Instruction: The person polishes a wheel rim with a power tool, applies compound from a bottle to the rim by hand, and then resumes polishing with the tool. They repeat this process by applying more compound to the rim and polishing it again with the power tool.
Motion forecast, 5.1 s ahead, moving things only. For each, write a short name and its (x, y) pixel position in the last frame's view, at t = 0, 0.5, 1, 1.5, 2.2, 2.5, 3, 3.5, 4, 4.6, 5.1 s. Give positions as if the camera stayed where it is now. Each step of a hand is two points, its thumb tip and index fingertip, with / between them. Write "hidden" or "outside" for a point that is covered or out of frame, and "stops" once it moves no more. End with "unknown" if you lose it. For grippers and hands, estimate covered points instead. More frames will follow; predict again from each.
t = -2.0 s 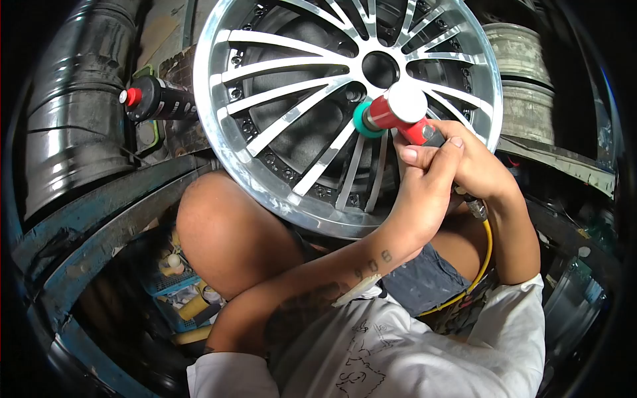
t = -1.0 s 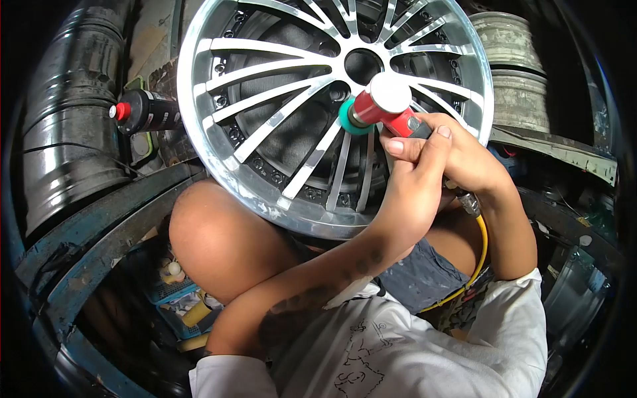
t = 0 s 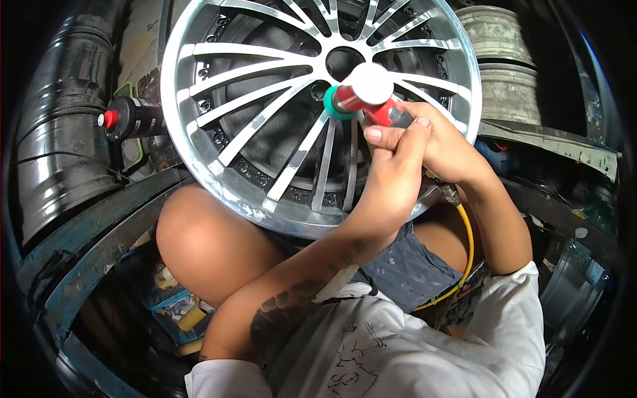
red pneumatic polisher with green pad: (369, 93) (354, 122) (345, 130) (338, 141) (325, 169) (345, 145) (343, 145) (340, 153) (342, 151) (343, 147) (335, 149)
left hand: (414, 117)/(422, 129) (411, 135)/(426, 143) (405, 145)/(419, 151) (398, 154)/(405, 147) (384, 169)/(385, 160) (404, 154)/(411, 151) (406, 150)/(414, 151) (394, 160)/(404, 154) (400, 161)/(409, 159) (398, 161)/(407, 154) (395, 160)/(402, 153)
right hand: (369, 132)/(380, 146) (362, 167)/(375, 168) (350, 178)/(357, 173) (346, 187)/(360, 178) (350, 205)/(357, 183) (356, 190)/(368, 179) (363, 192)/(373, 177) (346, 194)/(354, 178) (352, 195)/(365, 181) (352, 191)/(366, 177) (349, 195)/(354, 173)

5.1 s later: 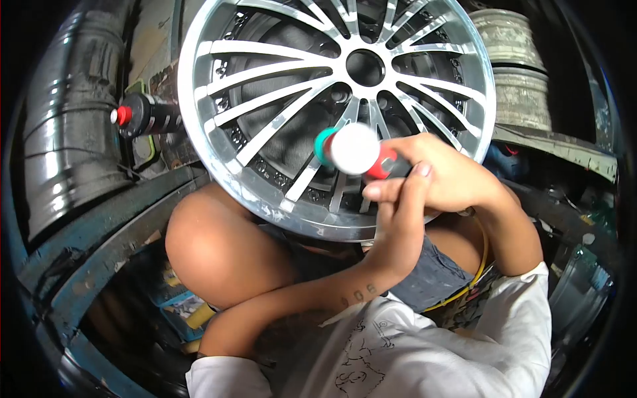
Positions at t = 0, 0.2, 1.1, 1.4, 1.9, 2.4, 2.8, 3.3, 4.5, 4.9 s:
red pneumatic polisher with green pad: (356, 151) (351, 145) (369, 151) (391, 103) (355, 174) (385, 121) (373, 164) (373, 150) (367, 157) (366, 120)
left hand: (416, 164)/(420, 157) (416, 156)/(415, 146) (425, 158)/(422, 156) (435, 129)/(430, 131) (415, 188)/(400, 172) (434, 138)/(435, 143) (426, 177)/(429, 177) (420, 159)/(422, 156) (424, 163)/(425, 156) (423, 141)/(424, 137)
right hand: (371, 198)/(375, 176) (375, 187)/(381, 167) (383, 185)/(381, 166) (388, 138)/(391, 144) (370, 203)/(371, 179) (384, 160)/(389, 157) (378, 201)/(388, 180) (367, 195)/(382, 175) (370, 195)/(379, 176) (372, 164)/(381, 159)

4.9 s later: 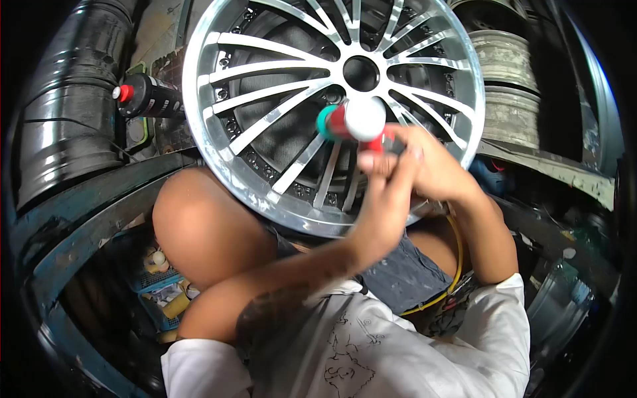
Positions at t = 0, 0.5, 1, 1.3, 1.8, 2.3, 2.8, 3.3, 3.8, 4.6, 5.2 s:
red pneumatic polisher with green pad: (357, 122) (442, 281) (392, 317) (394, 307) (394, 307) (394, 307) (394, 307) (394, 307) (394, 307) (394, 307) (395, 320)
black compound bottle with red cap: (151, 99) (151, 99) (169, 121) (138, 38) outside outside outside outside (160, 39) (129, 46) (167, 116)
left hand: (409, 144)/(411, 142) (150, 8)/outside (180, 96)/(185, 108) (103, 48)/(138, 39) unknown
right hand: (359, 161)/(368, 159) (437, 322)/(432, 292) (413, 331)/(416, 312) (453, 316)/(452, 296) (414, 174)/(434, 92) (373, 167)/(413, 65) (468, 219)/(352, 119) (441, 177)/(351, 131) (337, 171)/(327, 140) (339, 161)/(338, 129) (367, 317)/(362, 309)

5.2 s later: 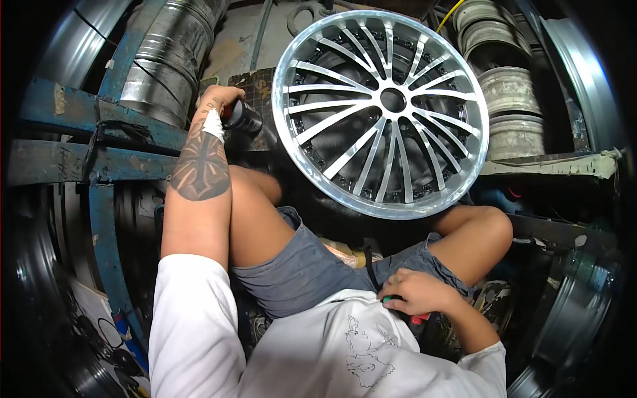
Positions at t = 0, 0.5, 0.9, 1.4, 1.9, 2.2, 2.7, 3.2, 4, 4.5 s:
red pneumatic polisher with green pad: (415, 315) (413, 308) (414, 302) (461, 165) (438, 112) (463, 117) (398, 127) (397, 126) (385, 143) (390, 146)
black compound bottle with red cap: (242, 117) (245, 105) (238, 99) stops
left hand: (243, 93)/(228, 99) (233, 63)/(224, 66) (315, 47)/(312, 55) (472, 224)/(467, 199) (440, 136)/(434, 139) (401, 111)/(408, 138) (438, 135)/(429, 140) (434, 128)/(415, 137) (412, 134)/(410, 145) (419, 138)/(416, 147)
right hand: (388, 305)/(384, 298) (413, 296)/(435, 287) (410, 317)/(429, 308) (447, 181)/(461, 159) (429, 117)/(432, 101) (457, 126)/(462, 108) (393, 140)/(395, 119) (386, 132)/(390, 111) (373, 150)/(375, 121) (379, 153)/(379, 124)

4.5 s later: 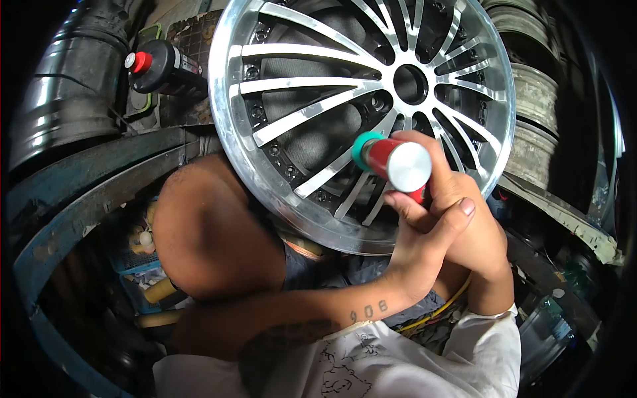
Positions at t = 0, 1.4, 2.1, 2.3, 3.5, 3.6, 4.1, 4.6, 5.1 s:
red pneumatic polisher with green pad: (400, 165) (393, 174) (387, 178) (406, 154) (400, 168) (396, 176) (434, 140) (403, 155) (396, 168)
left hand: (462, 203)/(437, 176) (448, 201)/(426, 185) (458, 199)/(433, 177) (468, 186)/(446, 172) (442, 202)/(434, 190) (444, 201)/(434, 189) (487, 172)/(474, 168) (474, 183)/(460, 174) (460, 190)/(448, 178)
right hand: (392, 200)/(399, 145) (401, 206)/(400, 151) (399, 205)/(392, 158) (412, 186)/(403, 140) (410, 201)/(401, 149) (412, 203)/(404, 153) (430, 176)/(431, 125) (415, 183)/(406, 132) (413, 199)/(402, 142)

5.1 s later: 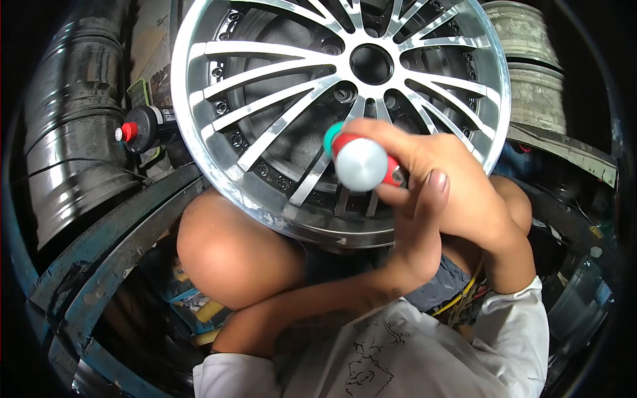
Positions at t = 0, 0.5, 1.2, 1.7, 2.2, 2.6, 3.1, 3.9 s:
red pneumatic polisher with green pad: (360, 161) (393, 109) (356, 174) (395, 116) (367, 156) (352, 179) (366, 164) (362, 164)
left hand: (430, 169)/(433, 152) (470, 136)/(455, 114) (406, 187)/(419, 164) (454, 142)/(447, 125) (444, 172)/(436, 156) (432, 181)/(423, 161) (432, 178)/(410, 152) (396, 175)/(433, 182)
right hand: (386, 188)/(359, 134) (399, 147)/(389, 94) (378, 203)/(356, 156) (402, 154)/(393, 100) (380, 186)/(364, 141) (383, 196)/(357, 153) (385, 191)/(365, 138) (384, 193)/(358, 136)

